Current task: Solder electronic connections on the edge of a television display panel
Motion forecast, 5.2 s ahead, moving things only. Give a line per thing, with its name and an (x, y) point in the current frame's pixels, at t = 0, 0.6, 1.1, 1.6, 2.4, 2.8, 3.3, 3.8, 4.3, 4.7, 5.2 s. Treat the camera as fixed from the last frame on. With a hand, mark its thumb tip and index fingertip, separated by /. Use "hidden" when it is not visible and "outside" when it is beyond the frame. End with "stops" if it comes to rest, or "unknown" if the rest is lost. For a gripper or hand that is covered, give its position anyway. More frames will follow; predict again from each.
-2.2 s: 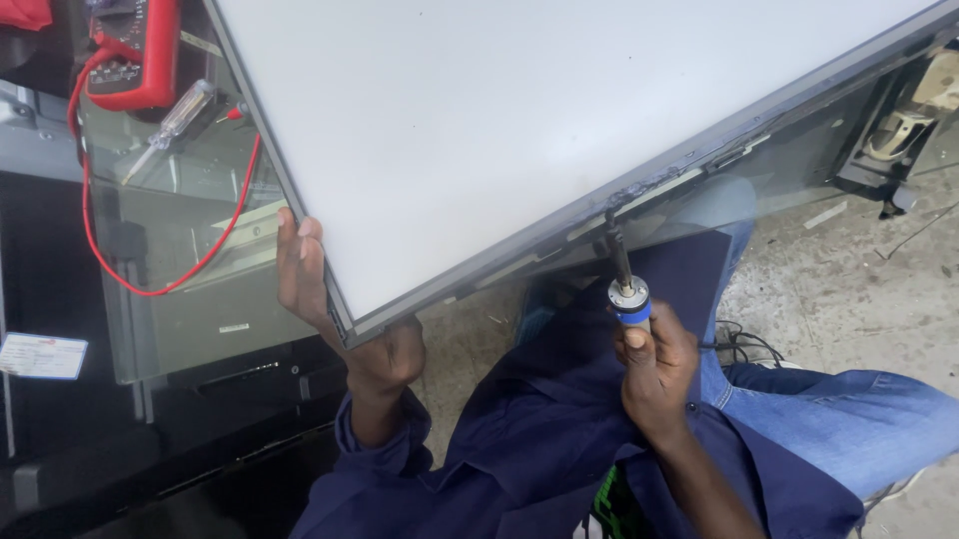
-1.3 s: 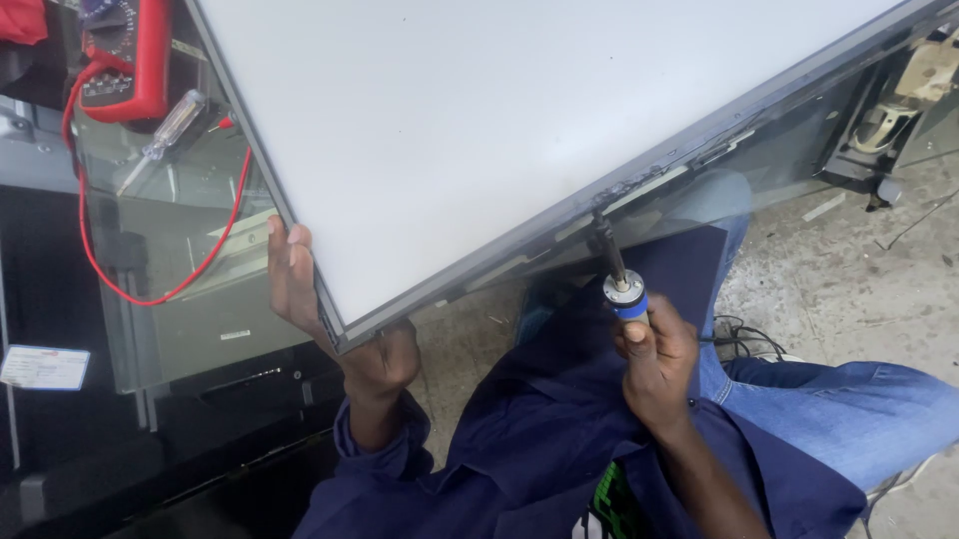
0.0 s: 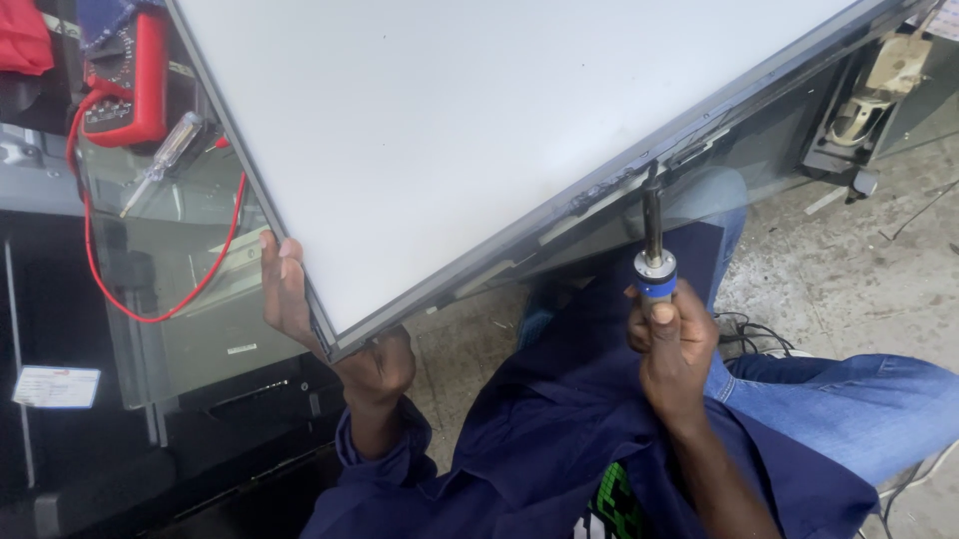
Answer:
soldering iron with blue collar: (653, 265) (635, 276) (656, 266) (637, 281) (676, 306) (714, 314) (735, 306) (739, 309) (734, 305) (736, 302) (742, 300)
left hand: (384, 297)/(314, 282) (383, 300)/(307, 281) (385, 298)/(309, 283) (389, 295)/(310, 275) (379, 303)/(297, 279) stops
right hand: (659, 302)/(630, 292) (644, 315)/(623, 301) (658, 304)/(636, 297) (645, 318)/(629, 311) (694, 329)/(722, 295) (764, 336)/(771, 309) (775, 325)/(796, 298) (791, 327)/(797, 301) (782, 326)/(793, 296) (786, 321)/(794, 287) (784, 320)/(799, 287)

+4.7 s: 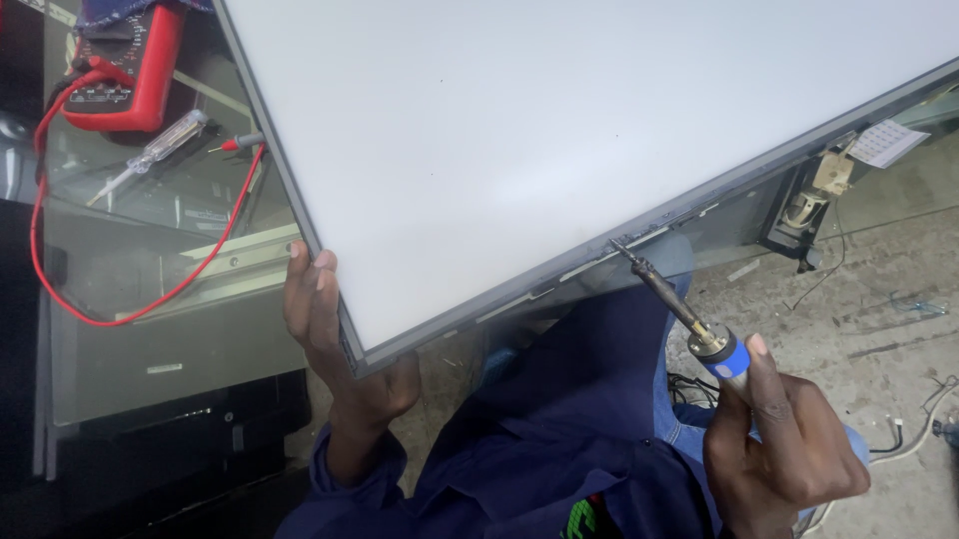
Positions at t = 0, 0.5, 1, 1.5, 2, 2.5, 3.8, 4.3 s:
soldering iron with blue collar: (709, 341) (714, 340) (729, 339) (704, 353) (766, 338) (796, 348) (809, 368) (723, 336)
left hand: (404, 312)/(332, 277) (402, 317)/(333, 277) (417, 316)/(334, 283) (413, 312)/(338, 280) (416, 326)/(336, 282) (594, 323)/(587, 293) (619, 260)/(621, 262) (302, 392)/(313, 351)
right hand: (748, 361)/(758, 331) (747, 360)/(762, 331) (748, 361)/(772, 331) (729, 377)/(748, 338) (777, 356)/(809, 333) (773, 379)/(802, 344) (788, 403)/(811, 363) (729, 363)/(761, 322)

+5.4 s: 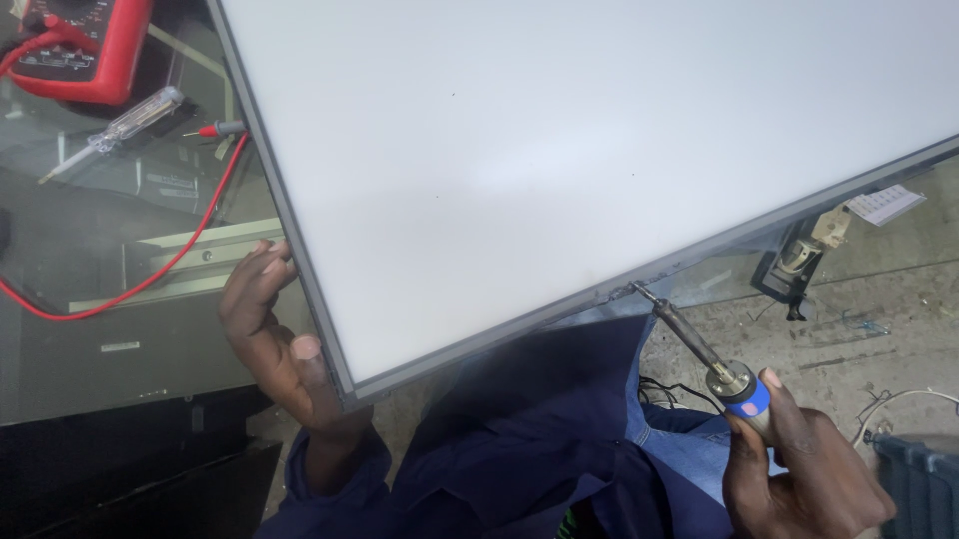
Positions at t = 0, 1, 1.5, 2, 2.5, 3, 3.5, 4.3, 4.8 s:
soldering iron with blue collar: (730, 380) (712, 379) (722, 375) (720, 380) (724, 372) (714, 378) (705, 375) (681, 361) (644, 357)
right hand: (741, 412)/(770, 377) (721, 415)/(747, 373) (734, 410)/(758, 369) (730, 413)/(759, 375) (733, 399)/(767, 365) (729, 411)/(753, 368) (715, 394)/(744, 363) (682, 390)/(710, 348) (647, 385)/(659, 342)

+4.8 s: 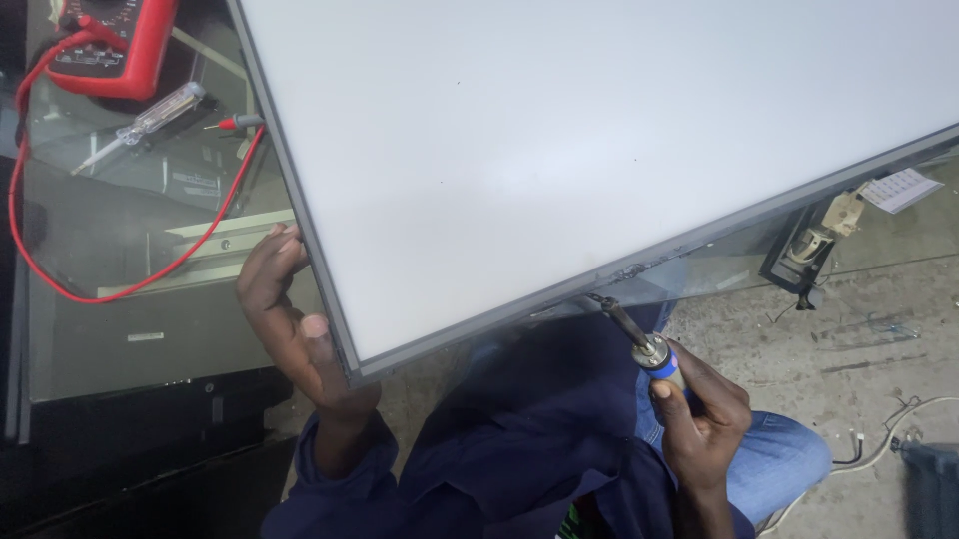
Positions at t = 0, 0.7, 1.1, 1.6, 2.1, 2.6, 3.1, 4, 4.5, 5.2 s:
soldering iron with blue collar: (650, 352) (666, 337) (678, 362) (691, 372) (726, 372) (732, 379) (736, 378) (728, 373) (794, 385) (787, 411)
left hand: (316, 318)/(294, 239) (318, 320)/(297, 240) (316, 320)/(298, 243) (319, 322)/(297, 244) (321, 322)/(302, 247) (324, 318)/(307, 248) (326, 319)/(308, 246) (325, 323)/(305, 247) (368, 443)/(363, 413) (621, 285)/(624, 269)
right hand: (652, 380)/(666, 337) (669, 365)/(661, 334) (681, 380)/(714, 348) (702, 390)/(735, 364) (741, 401)/(772, 367) (752, 411)/(779, 378) (757, 422)/(780, 380) (744, 399)/(774, 370) (783, 415)/(824, 383) (773, 437)/(804, 404)

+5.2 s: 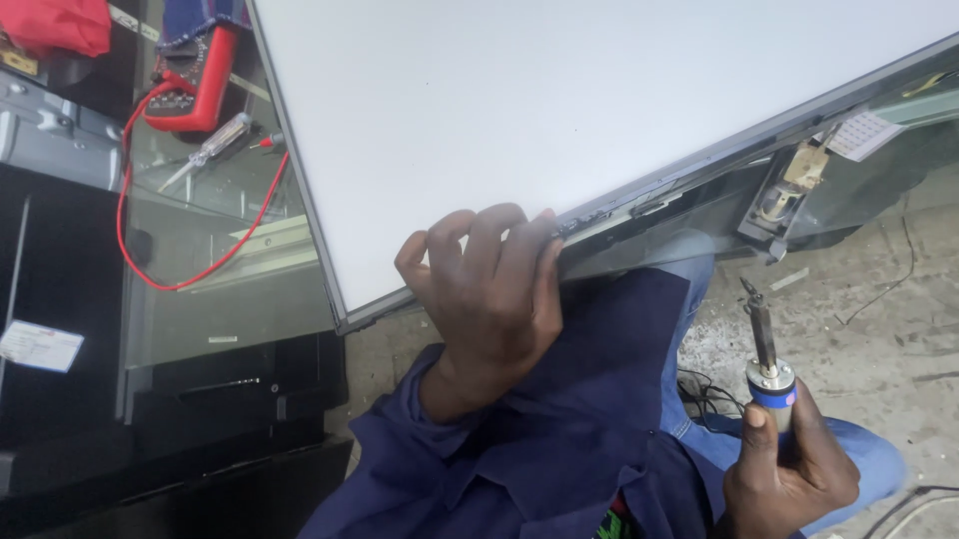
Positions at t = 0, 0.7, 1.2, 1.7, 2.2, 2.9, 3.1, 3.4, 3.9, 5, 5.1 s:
soldering iron with blue collar: (770, 376) (704, 364) (696, 371) (629, 341) (591, 329) (579, 329) (578, 330) (583, 340) (577, 331) stops
left hand: (556, 236)/(550, 217) (557, 245)/(545, 235) (596, 259)/(547, 243) (460, 326)/(447, 308) (311, 331)/(293, 247) (300, 323)/(289, 242) (303, 325)/(291, 244) stops
right hand: (754, 402)/(790, 370) (696, 394)/(716, 357) (689, 402)/(695, 368) (637, 375)/(640, 350) (602, 359)/(594, 337) (588, 359)/(578, 337) (586, 361)/(574, 339) (593, 368)/(581, 347) (587, 360)/(573, 338) stops

